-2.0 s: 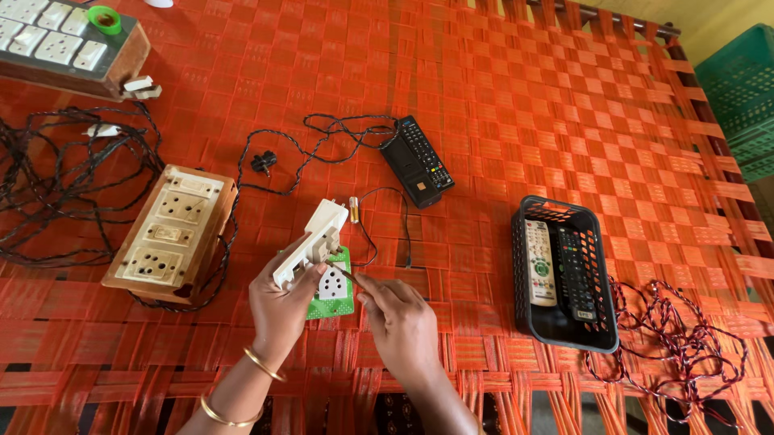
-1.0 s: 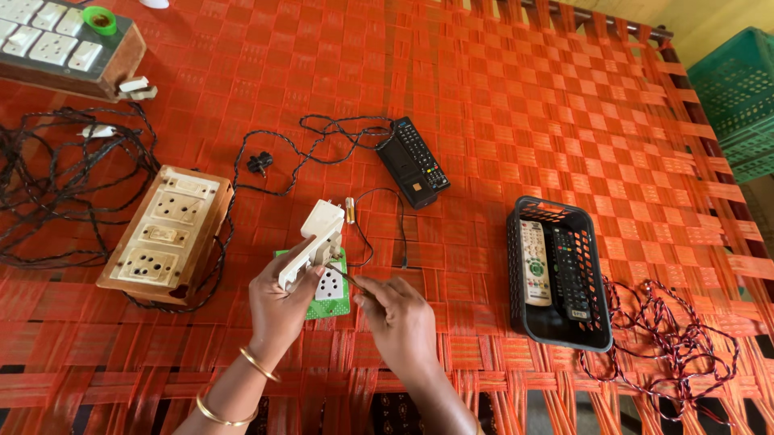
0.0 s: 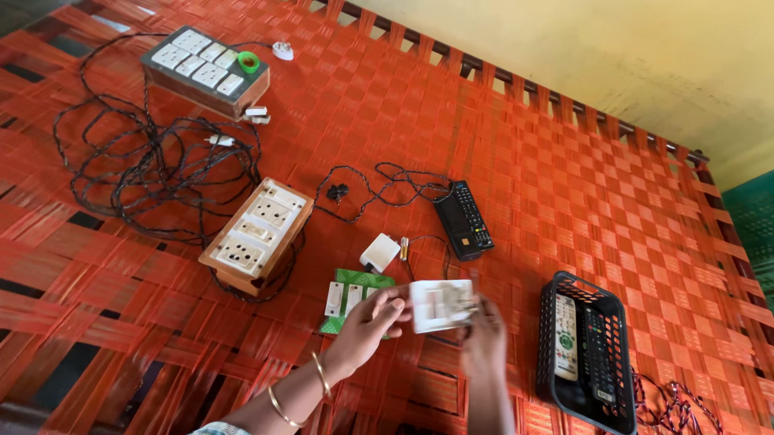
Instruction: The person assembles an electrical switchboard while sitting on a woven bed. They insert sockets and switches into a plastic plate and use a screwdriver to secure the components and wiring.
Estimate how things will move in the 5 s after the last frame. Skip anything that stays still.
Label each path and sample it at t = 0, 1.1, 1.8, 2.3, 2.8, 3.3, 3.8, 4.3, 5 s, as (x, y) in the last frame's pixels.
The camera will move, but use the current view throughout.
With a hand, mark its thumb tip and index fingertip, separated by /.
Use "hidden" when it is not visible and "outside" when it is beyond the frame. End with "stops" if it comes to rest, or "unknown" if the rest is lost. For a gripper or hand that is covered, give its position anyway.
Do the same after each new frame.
white plastic socket plate: (443, 304) (443, 316) (443, 317) (445, 301) (447, 311) (451, 316) (452, 314) (452, 327) (452, 327)
small white switch module: (256, 115) (256, 115) hidden hidden (317, 182) (377, 354) (353, 296) (352, 296) (387, 299)
left hand: (395, 304)/(405, 294) (324, 164)/(287, 128) (311, 175)/(286, 109) (298, 161)/(287, 141) (314, 170)/(316, 164) (393, 329)/(396, 353) (349, 273)/(364, 293) (343, 271)/(367, 288) (386, 299)/(390, 289)
right hand: (478, 304)/(472, 298) (473, 316)/(476, 315) (473, 325)/(480, 317) (473, 307)/(480, 304) (472, 308)/(479, 301) (479, 314)/(485, 305) (482, 313)/(487, 306) (476, 315)/(477, 307) (413, 322)/(425, 292)

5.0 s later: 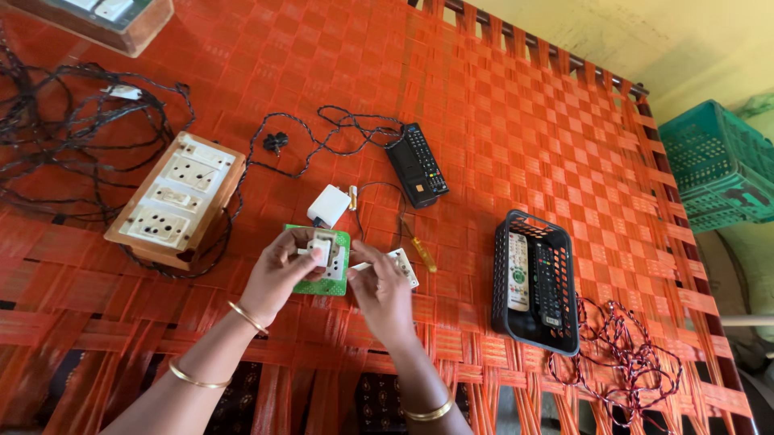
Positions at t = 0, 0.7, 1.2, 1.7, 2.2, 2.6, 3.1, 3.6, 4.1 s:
white plastic socket plate: (394, 267) (394, 267) (382, 278) (375, 313) (363, 279) (351, 248) (354, 248) (357, 249) (337, 255)
small white switch module: (321, 250) (341, 263) (420, 240) (433, 241) (443, 238) (403, 256) (409, 251) (413, 254) (405, 244)
left hand: (316, 252)/(322, 240) (335, 270)/(332, 241) (346, 306)/(357, 276) (381, 358)/(367, 305) (375, 309)/(360, 235) (349, 279)/(320, 222) (336, 281)/(343, 220) (347, 276)/(343, 229) (324, 249)/(332, 235)
right hand: (349, 272)/(359, 240) (340, 282)/(357, 243) (434, 245)/(420, 232) (449, 244)/(430, 231) (457, 241)/(442, 229) (412, 247)/(400, 241) (397, 252)/(410, 234) (400, 255)/(416, 235) (425, 245)/(411, 227)

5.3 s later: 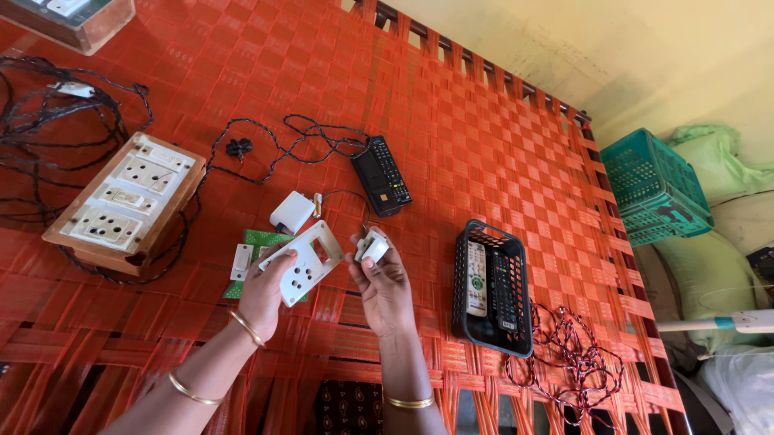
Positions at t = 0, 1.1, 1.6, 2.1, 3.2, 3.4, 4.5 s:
white plastic socket plate: (302, 262) (306, 266) (317, 268) (285, 275) (266, 296) (267, 297) (283, 273)
small white switch module: (373, 248) (346, 253) (378, 254) (328, 256) (282, 296) (278, 296) (288, 281)
left hand: (291, 253)/(294, 241) (296, 254)/(305, 246) (281, 251)/(306, 250) (236, 233)/(272, 247) (259, 230)/(279, 256) (265, 234)/(285, 259) (242, 229)/(259, 247)
right hand: (367, 259)/(372, 234) (340, 269)/(347, 244) (372, 257)/(382, 247) (340, 271)/(342, 240) (281, 325)/(287, 277) (275, 323)/(282, 280) (296, 293)/(295, 268)

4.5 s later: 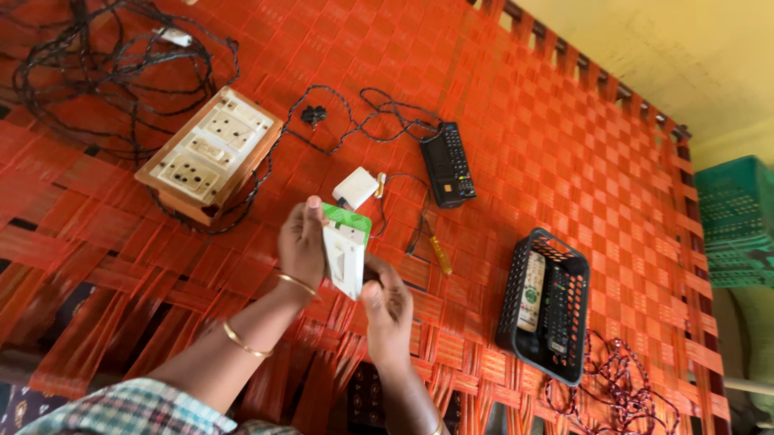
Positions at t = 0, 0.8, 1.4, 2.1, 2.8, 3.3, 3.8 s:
white plastic socket plate: (345, 259) (377, 255) (378, 255) (387, 254) (291, 177) (319, 190) (326, 191)
small white switch module: (348, 268) (398, 259) (400, 258) (401, 269) (311, 179) (337, 193) (346, 195)
left hand: (312, 204)/(324, 225) (357, 226)/(366, 249) (365, 232)/(367, 250) (360, 223)/(375, 221) (251, 174)/(265, 169) (285, 185)/(297, 182) (292, 184)/(301, 182)
right hand: (357, 286)/(360, 258) (415, 261)/(404, 251) (400, 267)/(404, 247) (403, 283)/(414, 266) (342, 273)/(361, 238) (335, 257)/(338, 237) (331, 256)/(334, 249)

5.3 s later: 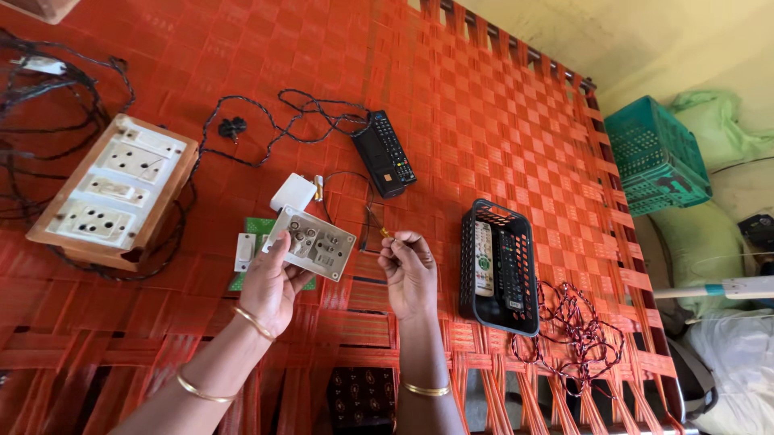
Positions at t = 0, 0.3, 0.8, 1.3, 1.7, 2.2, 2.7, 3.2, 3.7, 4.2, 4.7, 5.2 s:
white plastic socket plate: (311, 243) (314, 240) (312, 231) (300, 233) (300, 230) (304, 233) (317, 239) (319, 241) (318, 243) (310, 243) (289, 234) (305, 240)
small white switch module: (328, 251) (332, 247) (332, 239) (318, 239) (320, 235) (323, 240) (336, 246) (340, 250) (336, 251) (327, 253) (307, 243) (322, 249)
left hand: (283, 236)/(295, 235) (283, 237)/(298, 230) (274, 234)/(295, 223) (302, 247)/(296, 228) (310, 251)/(300, 231) (312, 253)/(304, 236) (326, 259)/(316, 262) (329, 256)/(319, 264) (329, 261)/(325, 252) (332, 267)/(328, 254) (315, 256)/(304, 239) (325, 262)/(321, 255)
right hand: (398, 244)/(401, 239) (396, 247)/(392, 241) (380, 250)/(377, 245) (378, 250)/(375, 246) (375, 251)/(372, 246) (370, 253)/(368, 249) (370, 256)/(369, 253) (369, 258)/(369, 252) (362, 260)/(364, 256) (355, 266)/(354, 262) (360, 260)/(355, 252) (358, 259)/(354, 254)

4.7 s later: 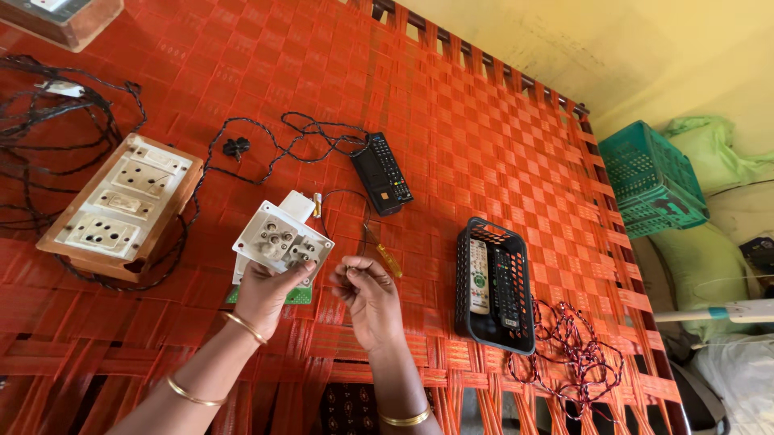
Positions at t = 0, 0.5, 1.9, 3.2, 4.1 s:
white plastic socket plate: (284, 243) (301, 249) (300, 252) (296, 255) (311, 261)
small white switch module: (302, 253) (318, 258) (317, 260) (312, 262) (326, 274)
left hand: (309, 265)/(300, 248) (319, 272)/(316, 264) (320, 276)/(319, 267) (314, 277)/(311, 267) (329, 288)/(331, 270)
right hand: (355, 271)/(350, 263) (353, 270)/(349, 265) (339, 278)/(338, 271) (328, 280)/(328, 276) (347, 271)/(349, 262)

